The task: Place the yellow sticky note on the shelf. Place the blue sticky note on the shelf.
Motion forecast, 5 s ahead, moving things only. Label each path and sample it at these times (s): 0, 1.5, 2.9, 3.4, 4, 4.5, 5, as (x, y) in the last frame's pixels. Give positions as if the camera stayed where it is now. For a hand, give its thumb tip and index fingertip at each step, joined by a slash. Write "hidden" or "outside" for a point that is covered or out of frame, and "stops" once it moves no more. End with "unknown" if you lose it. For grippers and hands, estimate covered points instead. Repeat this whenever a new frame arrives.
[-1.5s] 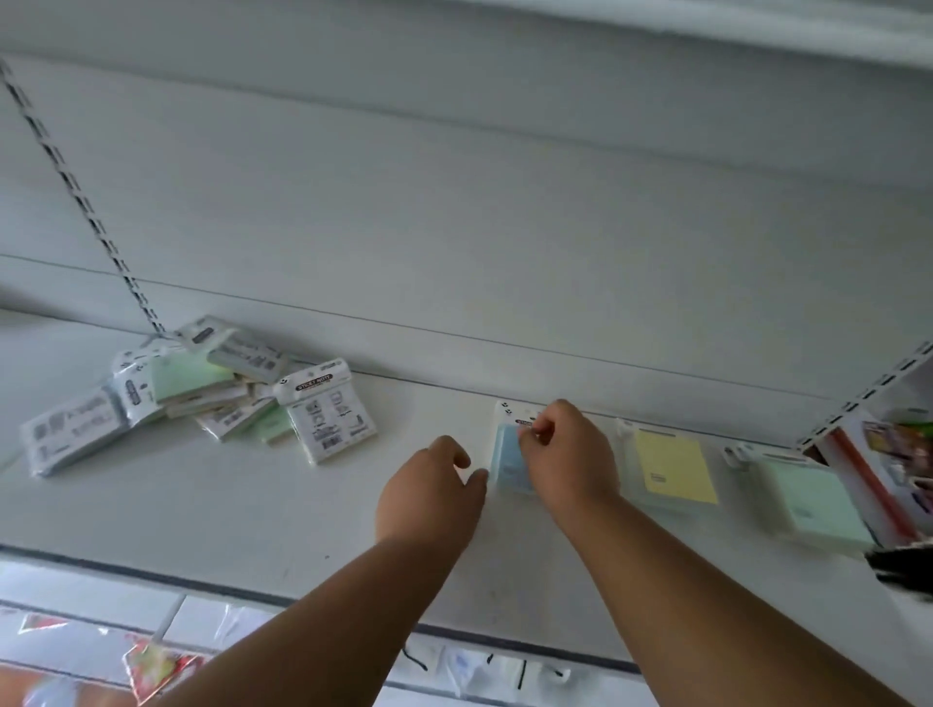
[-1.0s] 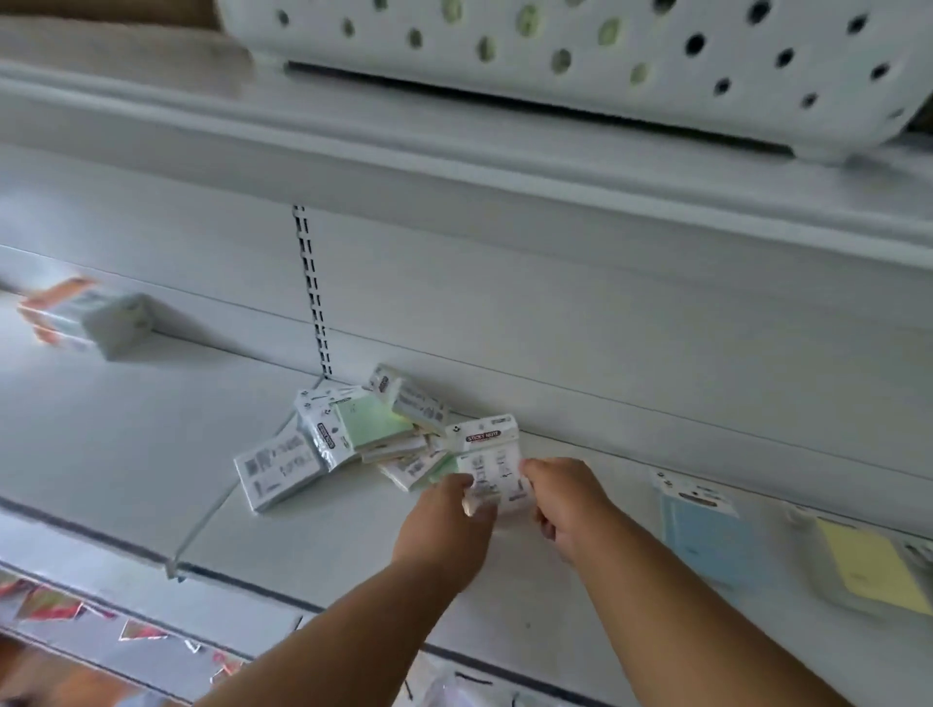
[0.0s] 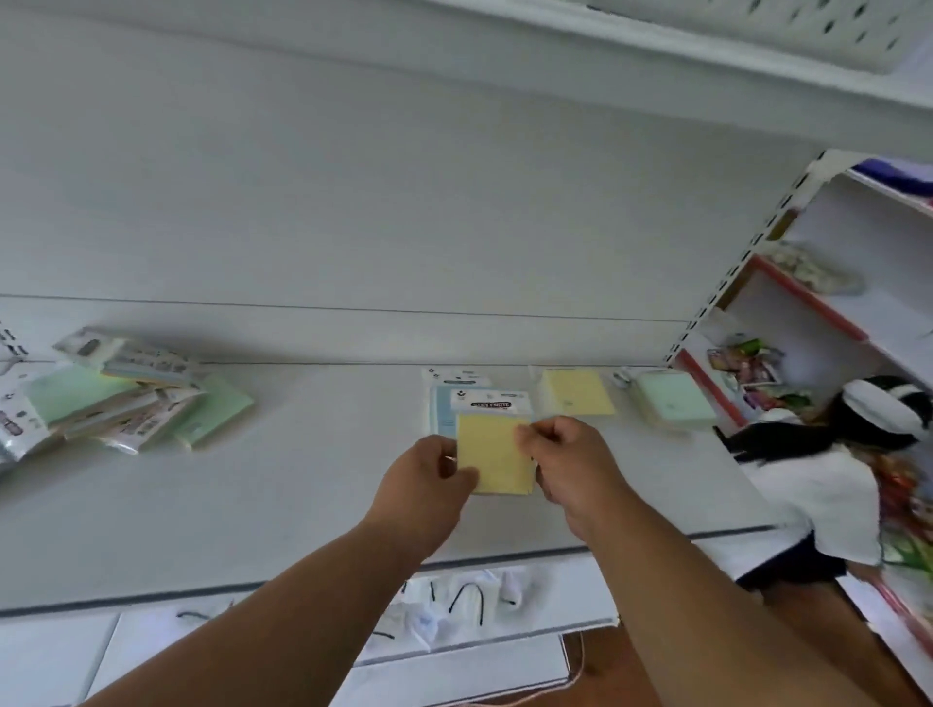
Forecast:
yellow sticky note pack: (493, 445) hidden (593, 483) stops
blue sticky note pack: outside outside (469, 485) (453, 489) stops
blue sticky note pack: hidden hidden outside outside outside outside (15, 430)
left hand: (469, 464)/(468, 456) (2, 473)/outside (438, 500)/(428, 503) (396, 498)/(368, 511) outside outside outside
right hand: (515, 426)/(526, 446) (94, 432)/(99, 426) (480, 464)/(510, 484) (413, 455)/(428, 449) outside outside (37, 438)/outside

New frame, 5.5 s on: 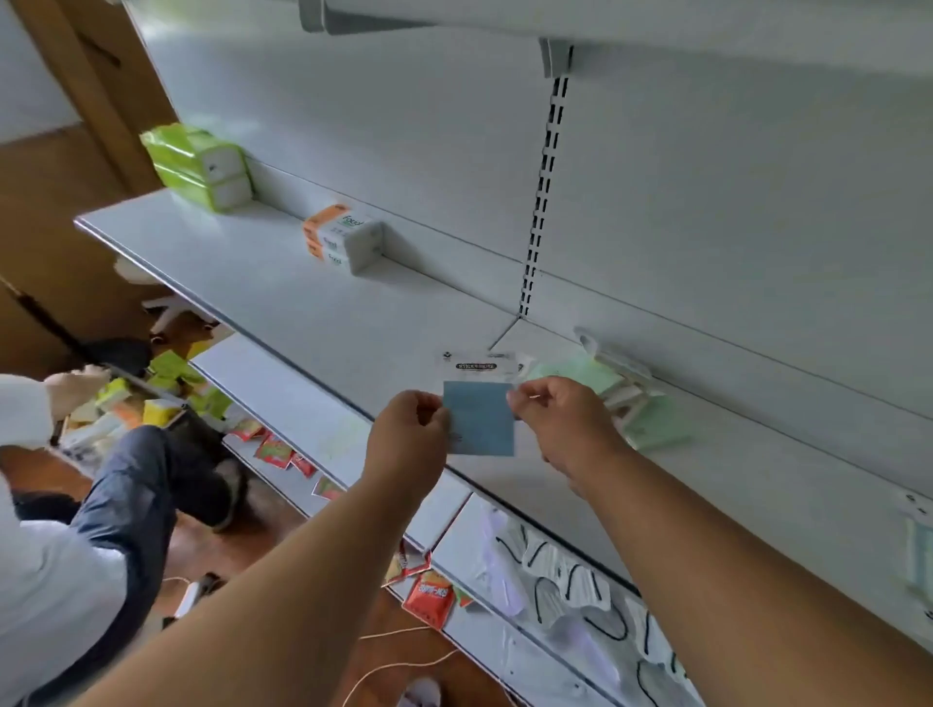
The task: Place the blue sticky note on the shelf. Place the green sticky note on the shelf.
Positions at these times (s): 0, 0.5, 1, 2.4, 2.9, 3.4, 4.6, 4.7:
blue sticky note pack: (478, 410) (790, 601) outside outside stops
green sticky note pack: (586, 376) (586, 376) (586, 376) (562, 377) (814, 524) outside outside outside
left hand: (440, 408)/(445, 407) (729, 593)/(743, 570) outside/(903, 648) (546, 362)/(564, 389) (778, 563)/(768, 532) outside outside (833, 641)/(803, 634)
right hand: (507, 390)/(514, 394) (859, 596)/(850, 613) outside (549, 392)/(553, 383) (875, 518)/(874, 560) outside outside (919, 611)/outside

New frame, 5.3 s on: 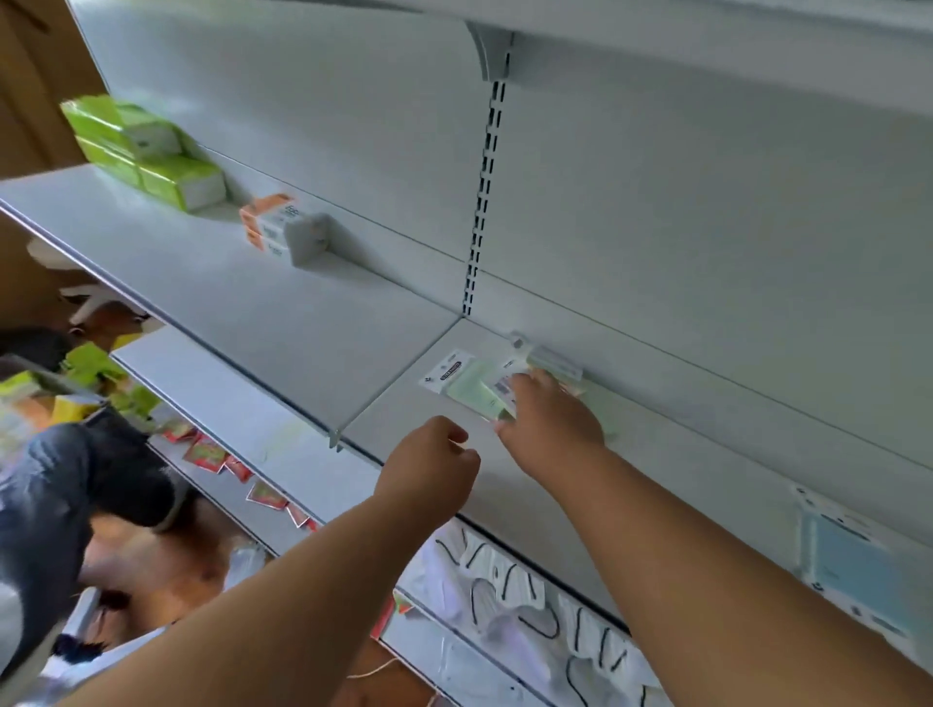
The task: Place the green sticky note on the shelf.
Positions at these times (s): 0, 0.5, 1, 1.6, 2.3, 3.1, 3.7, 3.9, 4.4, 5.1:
green sticky note pack: (468, 382) (468, 382) (468, 382) (504, 361) outside outside outside hidden hidden hidden
yellow sticky note pack: (509, 388) (495, 375) (432, 417) stops
green sticky note pack: (540, 400) (540, 400) (540, 400) (540, 400) (540, 400) (540, 400) (540, 400) (540, 400) (540, 400) (509, 383)
left hand: (468, 449)/(468, 434) (470, 393)/(476, 398) (401, 400)/(403, 389) (477, 378)/(480, 398) outside outside outside outside (574, 578)/(569, 550) (431, 433)/(435, 412)
right hand: (500, 413)/(514, 383) (529, 375)/(519, 380) (482, 395)/(485, 419) (500, 387)/(507, 393) outside outside outside outside (664, 559)/(678, 575) (530, 414)/(524, 396)

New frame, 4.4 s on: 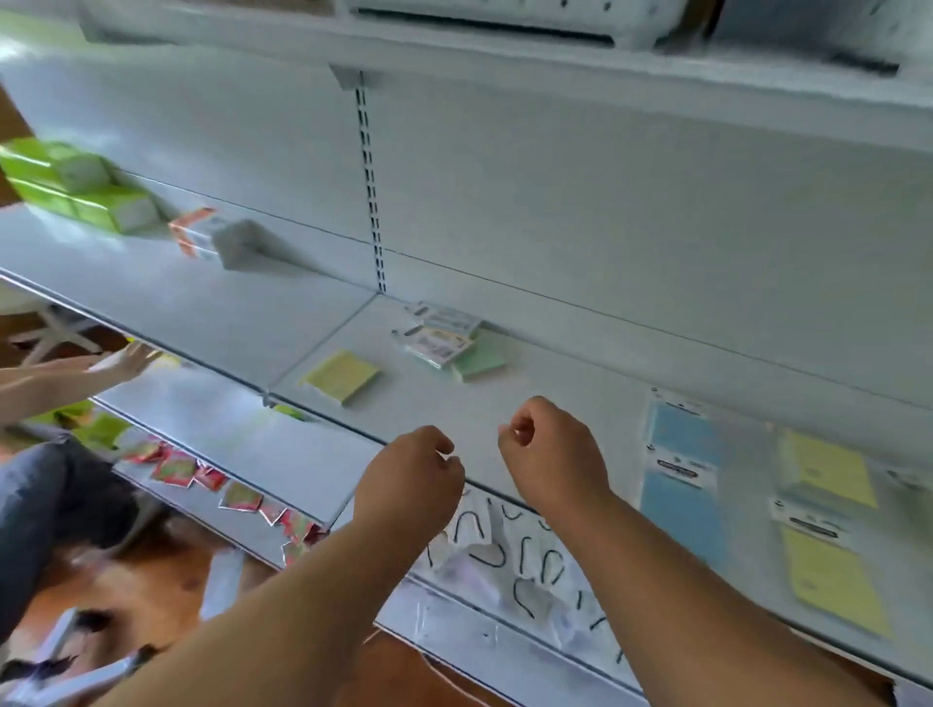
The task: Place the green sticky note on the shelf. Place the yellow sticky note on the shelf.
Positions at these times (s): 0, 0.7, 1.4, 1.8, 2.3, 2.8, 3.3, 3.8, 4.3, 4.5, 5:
green sticky note pack: (436, 344) (417, 337) (424, 351) (593, 452) outside outside outside stops
yellow sticky note pack: (445, 318) (445, 318) (445, 318) (445, 318) (445, 318) (445, 318) (445, 318) (445, 318) (437, 335) (456, 322) (615, 438)
left hand: (446, 451)/(448, 438) (344, 377)/(351, 364) (395, 371)/(395, 381) (560, 462)/(559, 462) outside outside (714, 491)/(706, 475) (403, 364)/(405, 353) (389, 367)/(412, 359) (417, 350)/(421, 340) (566, 454)/(570, 452)
right hand: (508, 425)/(519, 435) (430, 356)/(428, 344) (442, 322)/(447, 340) (622, 429)/(634, 451) outside outside (778, 457)/(788, 462) (433, 335)/(448, 326) (448, 343)/(454, 343) (473, 321)/(468, 332) (648, 419)/(651, 437)

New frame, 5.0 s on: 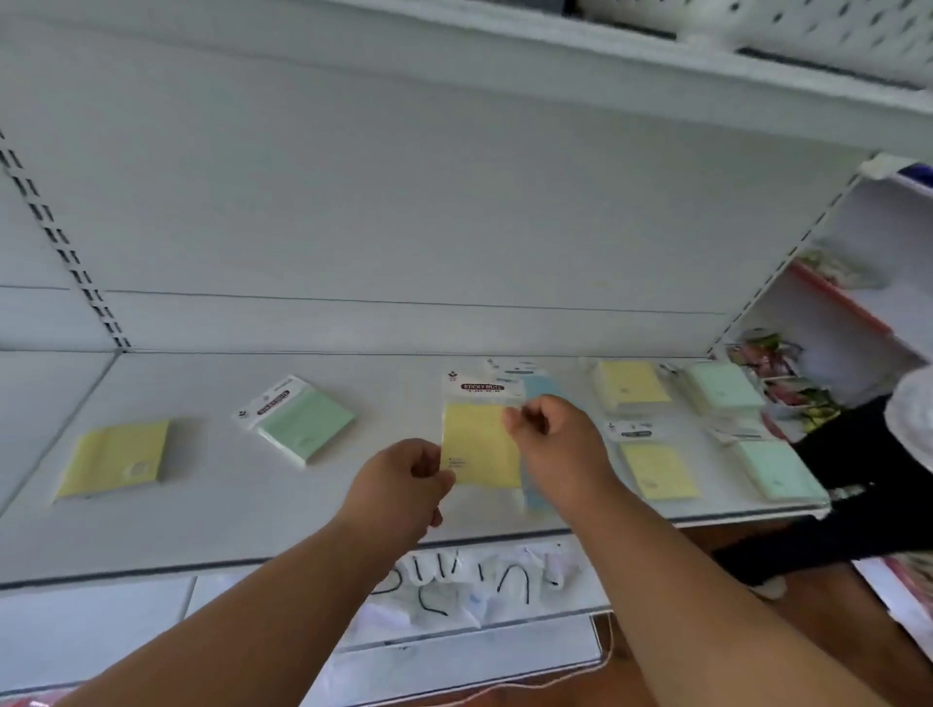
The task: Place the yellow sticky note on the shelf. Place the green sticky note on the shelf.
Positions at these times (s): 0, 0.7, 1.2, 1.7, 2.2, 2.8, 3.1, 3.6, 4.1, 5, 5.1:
yellow sticky note pack: (115, 458) (115, 458) (115, 458) (115, 458) (115, 458) (115, 458) (115, 458) (115, 458) (137, 448) (461, 424) (540, 437)
yellow sticky note pack: (481, 434) (661, 462) stops
green sticky note pack: (297, 418) (297, 418) (297, 418) (336, 399) (622, 432) (784, 460) (775, 463) stops
left hand: (444, 474)/(447, 471) (660, 480)/(639, 464) (403, 476)/(379, 459) (327, 449)/(327, 444) (585, 464)/(581, 447) (781, 478)/(765, 466) (775, 478)/(755, 463) (367, 474)/(358, 464) (71, 491)/(60, 468) (440, 463)/(428, 456) (529, 471)/(520, 464)
right hand: (506, 406)/(514, 421) (686, 432)/(696, 438) (440, 422)/(450, 428) (347, 399)/(361, 407) (639, 414)/(651, 441) (781, 432)/(802, 448) (778, 427)/(788, 426) (417, 405)/(427, 412) (149, 450)/(161, 410) (487, 432)/(492, 396) (574, 428)/(579, 415)

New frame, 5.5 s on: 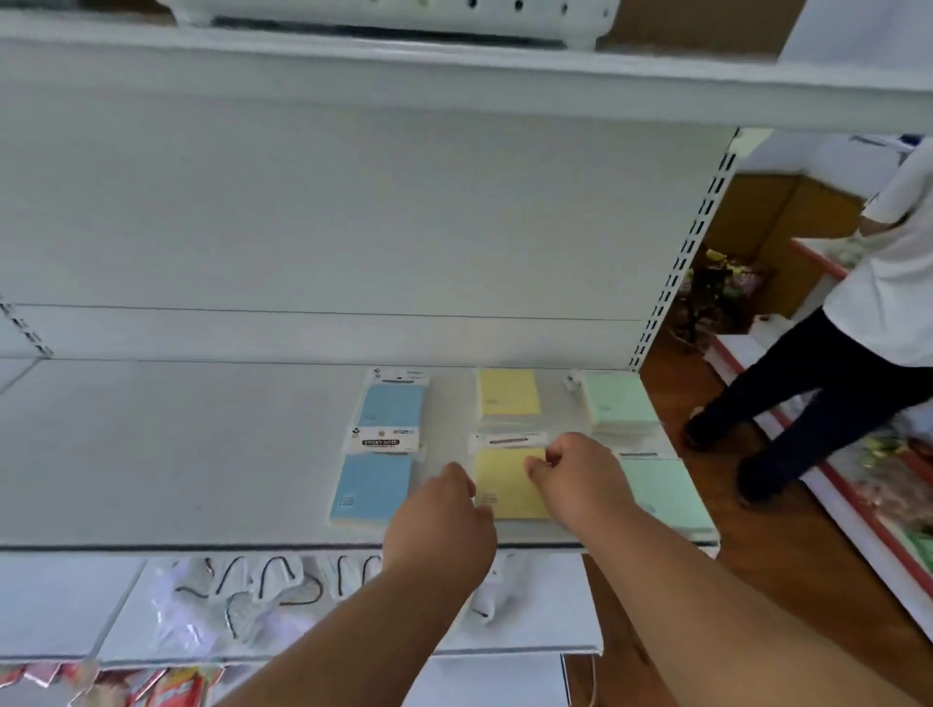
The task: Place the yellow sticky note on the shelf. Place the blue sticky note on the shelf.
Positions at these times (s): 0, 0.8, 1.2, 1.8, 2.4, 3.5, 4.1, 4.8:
yellow sticky note pack: (509, 477) (554, 477) stops
stack of blue sticky note packs: (392, 401) (392, 401) (366, 397) (163, 389) (159, 406) (169, 393) (178, 393) (185, 395)
left hand: (482, 494)/(475, 484) (323, 430)/(314, 408) (324, 410)/(333, 414) (113, 393)/(122, 382) (94, 410)/(99, 422) (114, 386)/(110, 406) (127, 408)/(126, 406) (127, 400)/(143, 390)
right hand: (530, 451)/(545, 455) (394, 402)/(416, 395) (375, 414)/(390, 404) (167, 396)/(184, 384) (164, 419)/(167, 427) (187, 385)/(189, 415) (180, 416)/(198, 426) (197, 388)/(201, 392)

